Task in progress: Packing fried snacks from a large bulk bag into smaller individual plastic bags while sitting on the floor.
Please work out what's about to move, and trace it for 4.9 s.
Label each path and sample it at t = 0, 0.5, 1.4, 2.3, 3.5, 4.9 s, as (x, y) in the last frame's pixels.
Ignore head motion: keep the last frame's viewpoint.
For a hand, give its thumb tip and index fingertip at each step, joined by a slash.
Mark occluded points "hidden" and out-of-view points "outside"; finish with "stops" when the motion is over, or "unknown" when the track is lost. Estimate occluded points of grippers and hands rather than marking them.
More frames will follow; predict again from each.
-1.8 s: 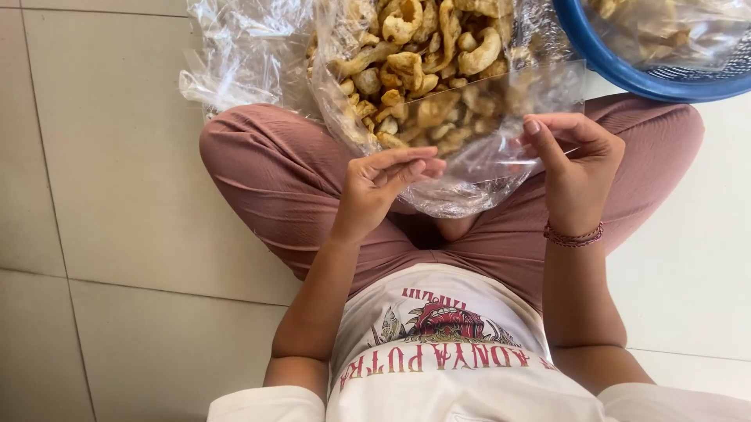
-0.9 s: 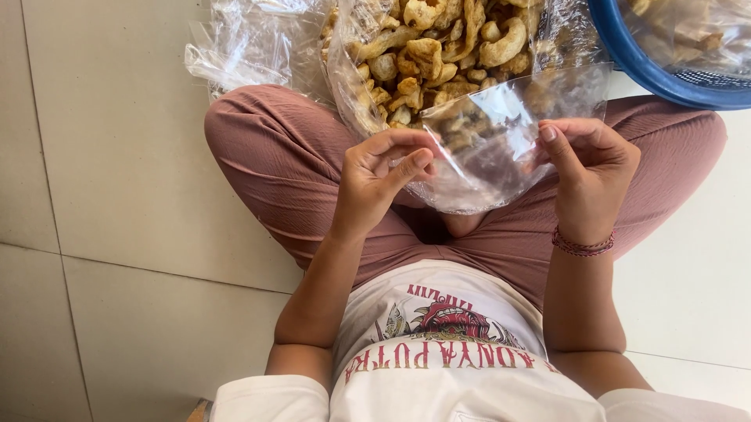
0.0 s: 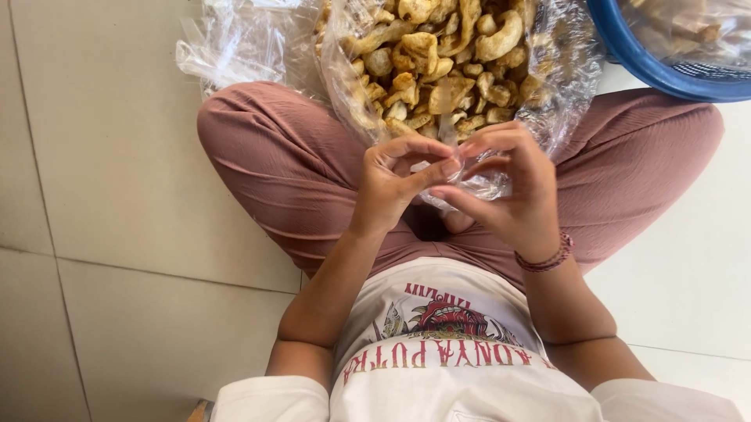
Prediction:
small clear plastic bag: (458, 158) (462, 167) (470, 116) (421, 133) (417, 133) (325, 106)
left hand: (449, 174)/(446, 154) (460, 177)/(452, 162) (485, 170)/(480, 164) (401, 115)/(391, 68) (358, 76)/(374, 3) (305, 96)/(303, 40)
right hand: (439, 195)/(472, 148) (474, 160)/(486, 164) (462, 117)/(470, 100) (435, 138)/(433, 126) (434, 157)/(427, 164) (425, 106)/(421, 103)

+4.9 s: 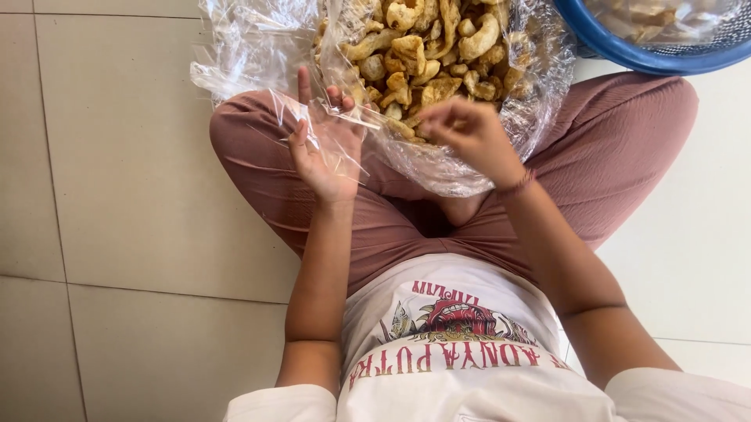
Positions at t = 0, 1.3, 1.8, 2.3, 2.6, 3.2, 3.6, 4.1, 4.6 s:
small clear plastic bag: (326, 131) (360, 114) (338, 125) (332, 126) (330, 125) (329, 126) (337, 122) (360, 119) (384, 114)
wide flat fried snack piece: (440, 91) (440, 120) (447, 90) (454, 96) (451, 99) (457, 112) (466, 102) (414, 120) (394, 122)
left hand: (306, 123)/(303, 69) (326, 96)/(348, 52) (304, 109)/(323, 71) (296, 110)/(313, 71) (295, 109)/(312, 69) (293, 108)/(308, 67) (299, 107)/(316, 62) (334, 99)/(356, 56) (369, 111)/(386, 58)
right hand: (425, 126)/(421, 123) (482, 144)/(491, 123) (461, 92)/(461, 76) (466, 108)/(464, 96) (465, 101)/(448, 93) (467, 112)/(448, 105) (467, 104)/(470, 66) (428, 133)/(439, 140) (412, 162)/(416, 150)

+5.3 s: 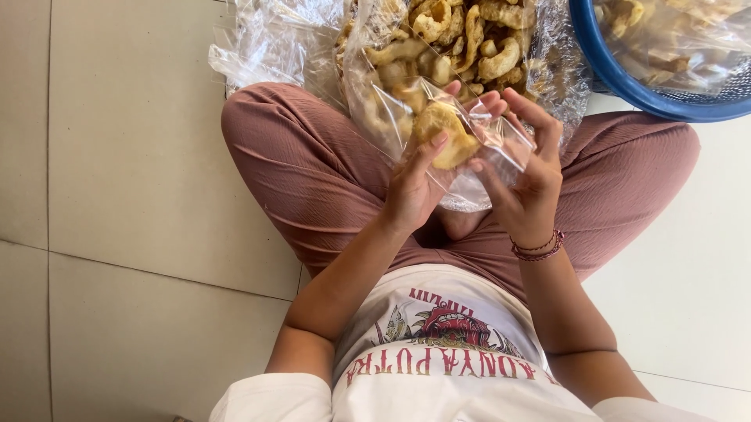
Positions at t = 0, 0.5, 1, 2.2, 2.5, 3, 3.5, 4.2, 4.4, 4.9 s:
small clear plastic bag: (446, 131) (459, 151) (458, 159) (378, 108) (392, 98) (462, 121) (481, 124) (469, 128) stops
wide flat fried snack piece: (444, 132) (433, 148) (435, 160) (343, 108) (355, 101) (419, 125) (435, 132) (424, 129) (423, 128) (433, 135)
small rounded fried snack piece: hidden hidden hidden (459, 83) (498, 107) (483, 122) (486, 123) (460, 121) stops
left hand: (452, 138)/(460, 78) (471, 162)/(483, 148) (438, 158)/(427, 140) (331, 98)/(352, 75) (342, 93)/(364, 70) (406, 112)/(421, 99) (427, 114)/(440, 107) (422, 121)/(429, 101) (434, 129)/(433, 109) (452, 137)/(448, 129)
right hand: (469, 162)/(483, 133) (465, 151)/(479, 137) (462, 171)/(467, 157) (456, 85)/(464, 80) (515, 117)/(518, 98) (492, 130)/(506, 109) (497, 135)/(508, 124) (478, 141)/(488, 130) (481, 145)/(485, 141) (507, 163)/(508, 149)

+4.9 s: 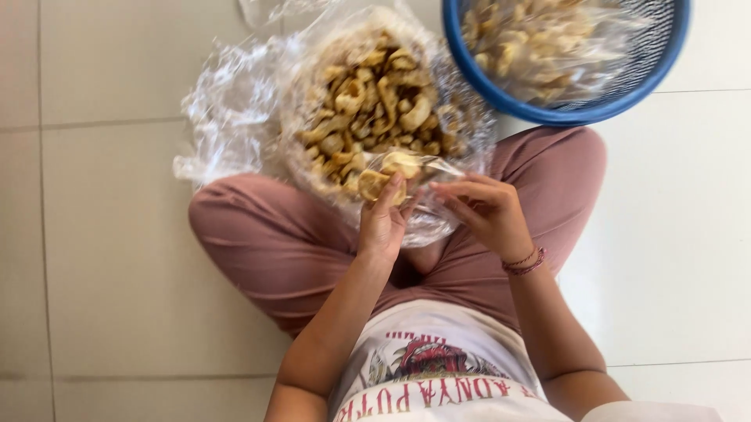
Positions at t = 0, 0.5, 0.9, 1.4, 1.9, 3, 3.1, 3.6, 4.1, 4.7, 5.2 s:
small clear plastic bag: (405, 178) (465, 156) (686, 37) (661, 33) hidden hidden hidden (672, 29) (672, 29) (672, 29) hidden
small clear plastic bag: hidden hidden hidden hidden hidden (218, 130) (223, 130) (226, 133) (266, 149) (425, 196) (434, 198)
wide flat fried snack piece: (380, 185) (409, 168) (612, 63) hidden hidden hidden hidden hidden hidden hidden hidden
small rounded fried snack piece: (401, 165) (436, 149) (649, 51) hidden hidden hidden hidden hidden hidden hidden hidden
left hand: (396, 183)/(393, 176) (441, 168)/(424, 150) (418, 171)/(416, 147) (291, 170)/(289, 149) (202, 138)/(172, 122) (187, 137)/(137, 104) (193, 135)/(143, 109) (217, 139)/(188, 130) (283, 150)/(273, 147) (426, 193)/(430, 204) (441, 198)/(442, 187)
right hand: (439, 199)/(435, 187) (470, 171)/(492, 137) (661, 88)/(660, 88) (687, 38)/(694, 24) unknown

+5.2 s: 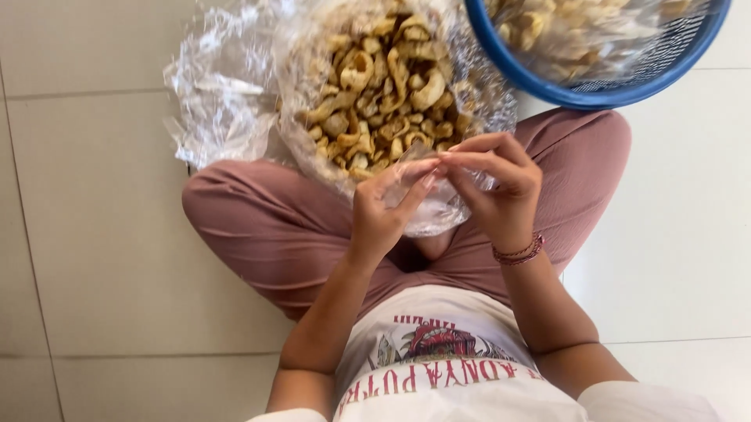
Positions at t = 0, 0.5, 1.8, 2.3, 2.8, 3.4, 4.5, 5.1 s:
small clear plastic bag: (425, 176) (428, 175) (417, 189) (410, 200) (410, 196) (382, 184) (301, 158) (321, 149)
left hand: (432, 177)/(433, 165) (438, 177)/(437, 170) (416, 189)/(410, 174) (419, 182)/(404, 173) (395, 194)/(386, 163) (361, 155)/(353, 134) (294, 168)/(313, 112) (284, 138)/(327, 91)
right hand: (442, 162)/(446, 158) (439, 159)/(447, 150) (429, 189)/(434, 181) (426, 211)/(418, 198) (431, 205)/(414, 190) (422, 180)/(420, 181) (405, 183)/(383, 179) (424, 58)/(408, 49)

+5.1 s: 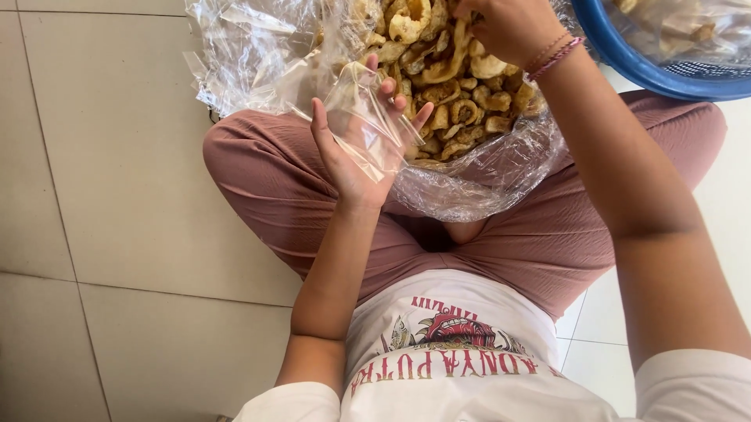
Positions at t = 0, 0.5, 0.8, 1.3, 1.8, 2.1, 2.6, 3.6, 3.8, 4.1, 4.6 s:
small clear plastic bag: (358, 117) (361, 106) (370, 107) (360, 104) (357, 98) (356, 93) (366, 92) (409, 103) (410, 103) (421, 103) (441, 123)
long curved fried snack piece: (456, 49) (490, 155) (474, 179) (472, 163) (464, 164) (472, 155) (467, 163) (457, 127) (454, 130) (449, 132) (440, 137)
left hand: (320, 101)/(371, 53) (321, 92)/(371, 44) (337, 93)/(385, 44) (326, 95)/(380, 45) (347, 98)/(376, 46) (356, 99)/(373, 46) (369, 100)/(378, 49) (424, 120)/(427, 88) (431, 128)/(426, 93) (451, 140)/(443, 103) (465, 165)/(447, 108)
right hand: (475, 28)/(459, 15) (548, 140)/(548, 112) (531, 162)/(528, 132) (529, 145)/(529, 118) (515, 149)/(515, 124) (519, 148)/(527, 121) (512, 161)/(516, 130) (494, 131)/(507, 116) (494, 134)/(508, 120) (490, 138)/(510, 124) (471, 153)/(488, 117)

